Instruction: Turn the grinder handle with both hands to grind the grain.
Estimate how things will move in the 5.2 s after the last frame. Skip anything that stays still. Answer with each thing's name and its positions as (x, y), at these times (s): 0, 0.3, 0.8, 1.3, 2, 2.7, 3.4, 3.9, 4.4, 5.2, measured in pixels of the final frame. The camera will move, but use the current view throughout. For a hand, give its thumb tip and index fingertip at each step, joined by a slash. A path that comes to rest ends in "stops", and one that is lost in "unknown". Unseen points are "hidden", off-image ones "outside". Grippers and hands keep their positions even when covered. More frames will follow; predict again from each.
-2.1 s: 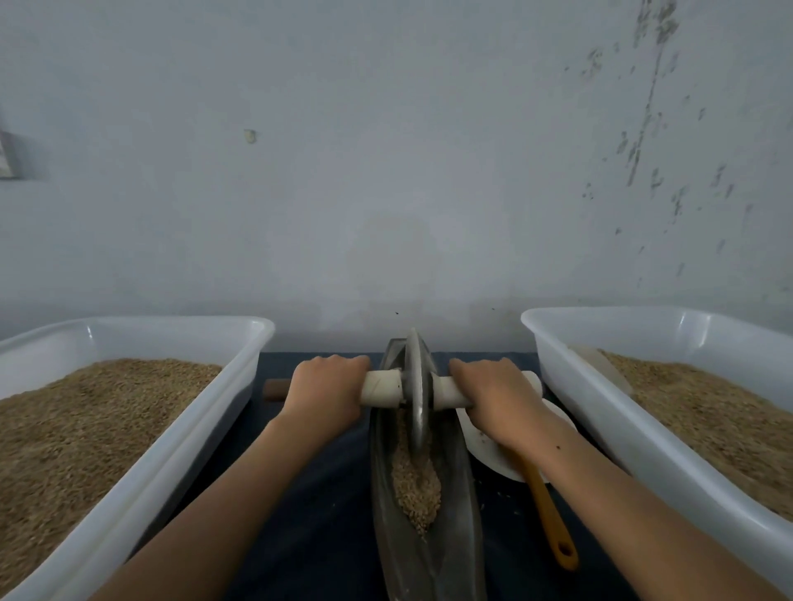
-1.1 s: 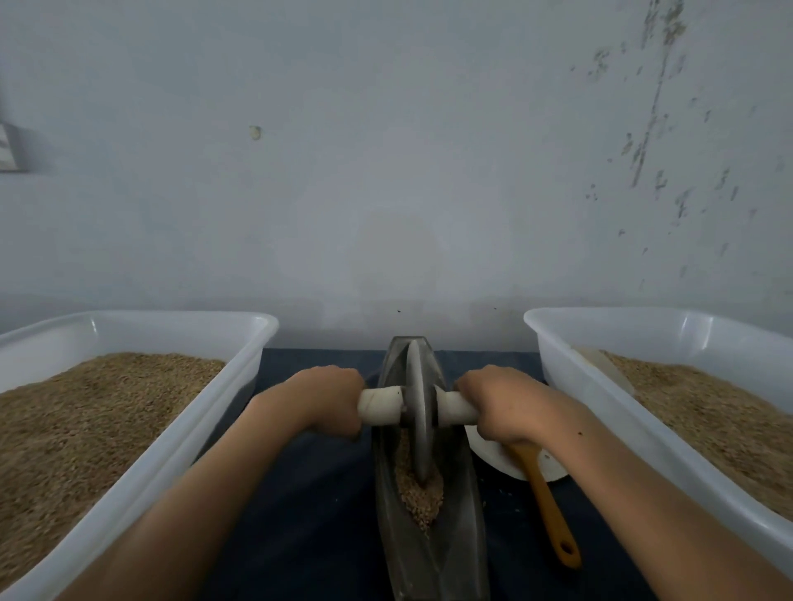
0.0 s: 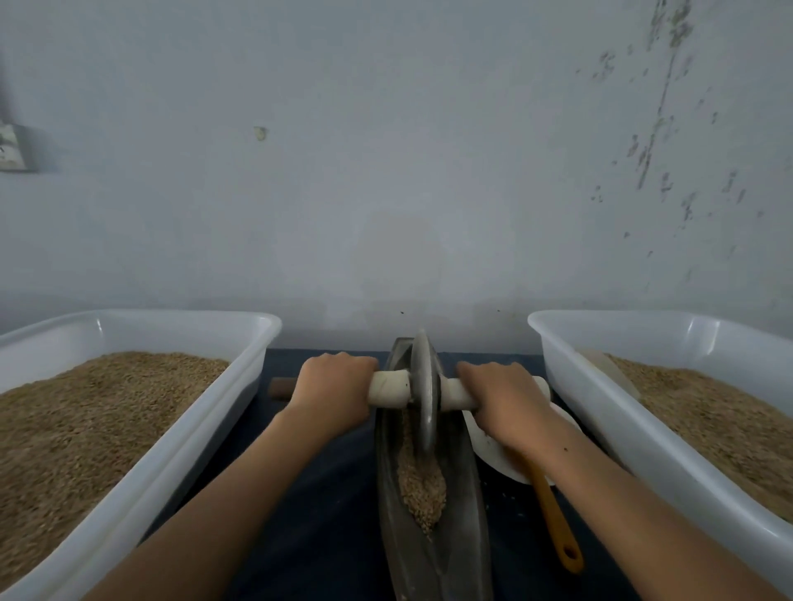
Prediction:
metal grinding wheel with axle handle: (425, 390) (423, 397) (420, 389) (425, 409) (424, 412) (422, 412) (424, 413) (423, 393) stops
left hand: (370, 390)/(372, 371) (364, 405)/(369, 384) (368, 389)/(371, 373) (357, 434)/(358, 406) (352, 442)/(356, 413) (352, 443)/(359, 410) (356, 443)/(361, 410) (363, 395)/(367, 378) (360, 393)/(363, 374) (367, 383)/(368, 369)
right hand: (478, 395)/(462, 386) (480, 408)/(467, 395) (467, 386)/(456, 377) (480, 420)/(466, 405) (484, 426)/(467, 408) (484, 424)/(468, 410) (485, 430)/(467, 413) (477, 397)/(461, 383) (479, 393)/(463, 384) (471, 392)/(465, 384)

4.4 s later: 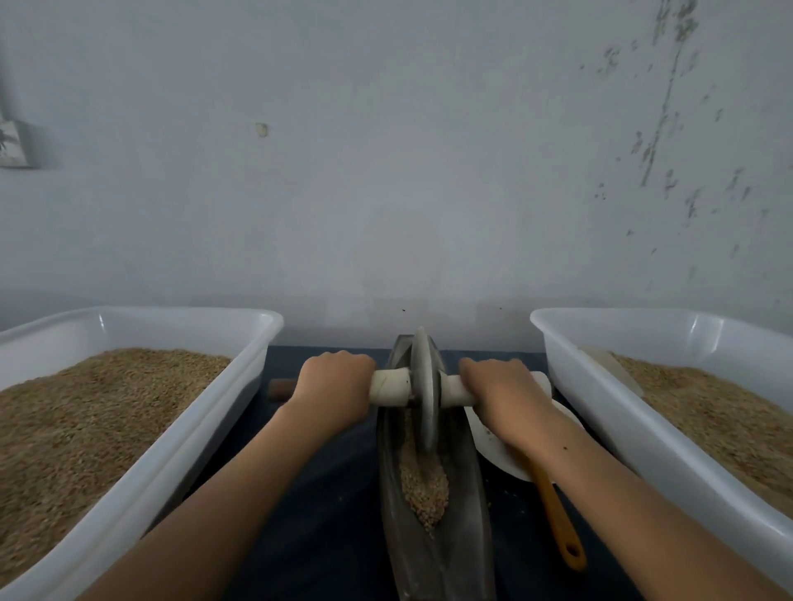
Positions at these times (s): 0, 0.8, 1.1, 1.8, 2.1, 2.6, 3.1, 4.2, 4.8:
metal grinding wheel with axle handle: (425, 389) (427, 387) (425, 409) (426, 410) (426, 393) (424, 410) (426, 386) (427, 407) (425, 390)
left hand: (362, 390)/(365, 371) (369, 380)/(370, 366) (355, 438)/(360, 409) (354, 440)/(358, 410) (364, 396)/(366, 375) (356, 444)/(360, 411) (369, 381)/(370, 362) (359, 431)/(360, 397) (360, 395)/(364, 375)
right hand: (482, 391)/(466, 381) (474, 389)/(468, 382) (486, 420)/(472, 403) (481, 414)/(463, 400) (477, 394)/(460, 384) (484, 419)/(466, 404) (477, 385)/(466, 380) (481, 410)/(463, 397) (477, 393)/(462, 379)

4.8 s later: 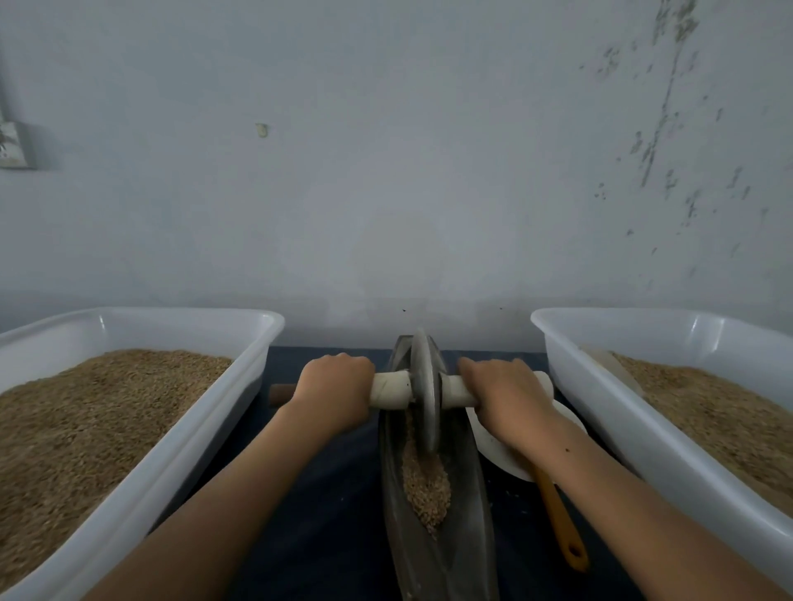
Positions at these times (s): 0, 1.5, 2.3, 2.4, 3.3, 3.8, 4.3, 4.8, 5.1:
metal grinding wheel with axle handle: (426, 390) (426, 394) (423, 392) (424, 401) (432, 410) (424, 391) (424, 385) (428, 409) (422, 384)
left hand: (361, 396)/(365, 376) (365, 406)/(367, 381) (358, 399)/(362, 380) (357, 423)/(360, 394) (359, 432)/(362, 397) (361, 400)/(364, 379) (365, 386)/(368, 370) (355, 437)/(360, 404) (366, 383)/(369, 369)
right hand: (478, 393)/(463, 380) (475, 395)/(462, 383) (478, 391)/(463, 374) (484, 404)/(467, 390) (492, 422)/(476, 408) (480, 390)/(462, 374) (473, 383)/(461, 373) (487, 416)/(468, 398) (474, 377)/(463, 371)

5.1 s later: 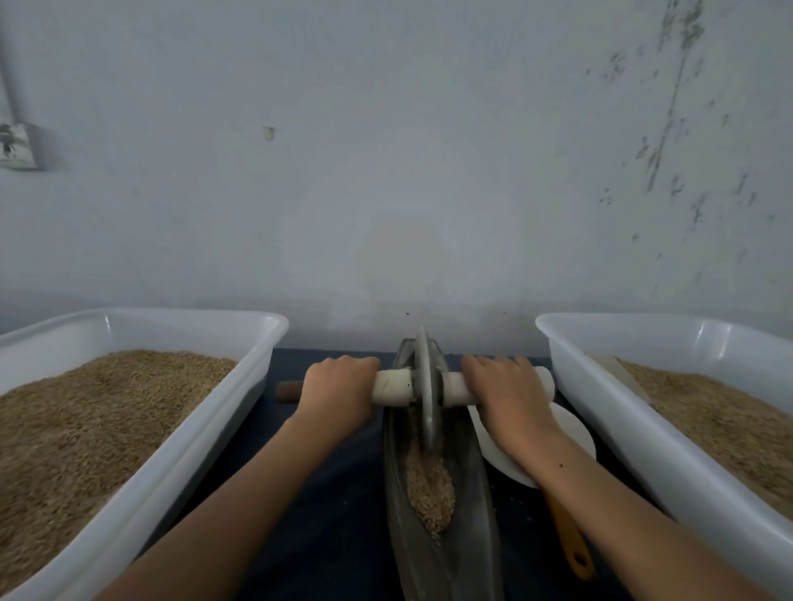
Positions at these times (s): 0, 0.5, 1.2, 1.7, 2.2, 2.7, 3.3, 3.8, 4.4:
metal grinding wheel with axle handle: (426, 388) (430, 413) (432, 416) (431, 395) (429, 395) (433, 416) (431, 407) (427, 390) (430, 404)
left hand: (370, 386)/(372, 372) (359, 440)/(363, 407) (359, 448)/(361, 421) (364, 404)/(366, 380) (366, 403)/(367, 381) (357, 449)/(358, 419) (361, 428)/(363, 398) (368, 391)/(369, 375) (362, 418)/(365, 389)
right hand: (478, 382)/(467, 375) (489, 420)/(471, 404) (491, 428)/(472, 408) (483, 400)/(468, 387) (482, 398)/(467, 384) (494, 431)/(475, 413) (490, 414)/(472, 397) (479, 388)/(467, 379) (485, 411)/(469, 396)

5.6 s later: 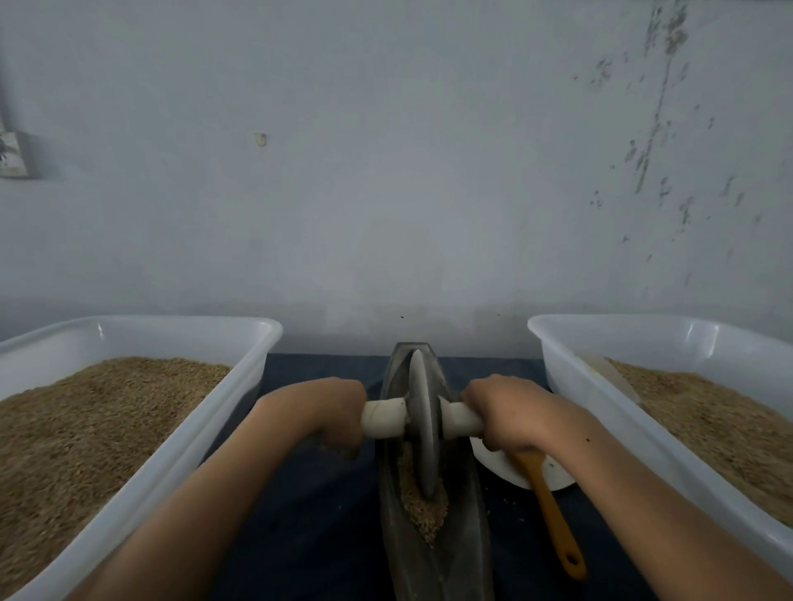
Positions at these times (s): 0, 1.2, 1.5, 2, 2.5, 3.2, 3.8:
metal grinding wheel with axle handle: (424, 419) (422, 393) (427, 418) (420, 396) (423, 400) (424, 409) (425, 418)
left hand: (350, 453)/(349, 429) (364, 394)/(365, 377) (351, 449)/(353, 416) (355, 406)/(359, 385) (359, 407)/(359, 384) (355, 432)/(356, 400) (351, 448)/(353, 421)
right hand: (487, 424)/(473, 414) (477, 397)/(464, 377) (492, 435)/(478, 416) (483, 403)/(466, 378) (484, 409)/(469, 386) (485, 415)/(470, 398) (492, 425)/(479, 417)

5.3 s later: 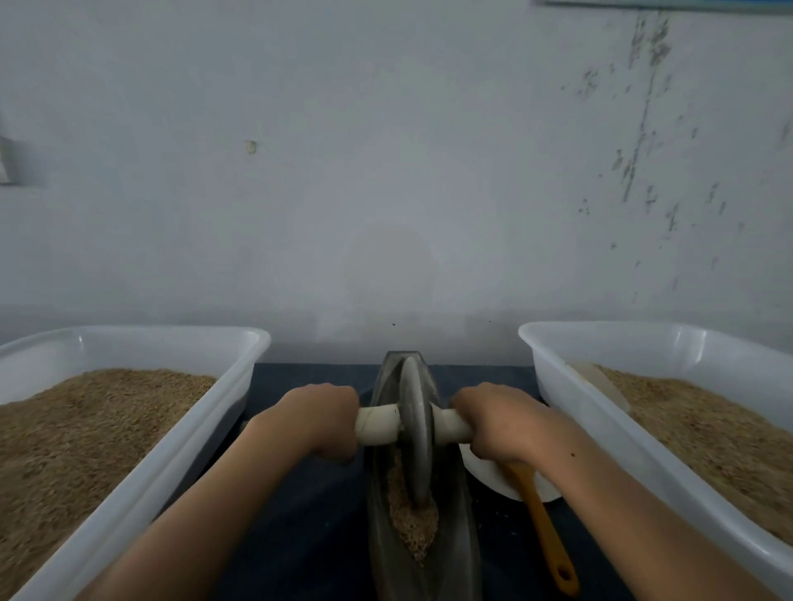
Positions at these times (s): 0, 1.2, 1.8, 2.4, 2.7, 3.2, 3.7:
metal grinding wheel with axle handle: (416, 425) (415, 422) (416, 407) (412, 404) (414, 425) (414, 404) (416, 433)
left hand: (348, 450)/(348, 413) (346, 446)/(348, 416) (353, 409)/(355, 389) (353, 400)/(356, 384) (341, 456)/(347, 424) (357, 400)/(358, 385) (341, 465)/(345, 437)
right hand: (472, 432)/(456, 417) (475, 434)/(460, 418) (469, 415)/(456, 398) (464, 406)/(452, 390) (478, 439)/(463, 421) (466, 408)/(458, 396) (481, 450)/(467, 431)

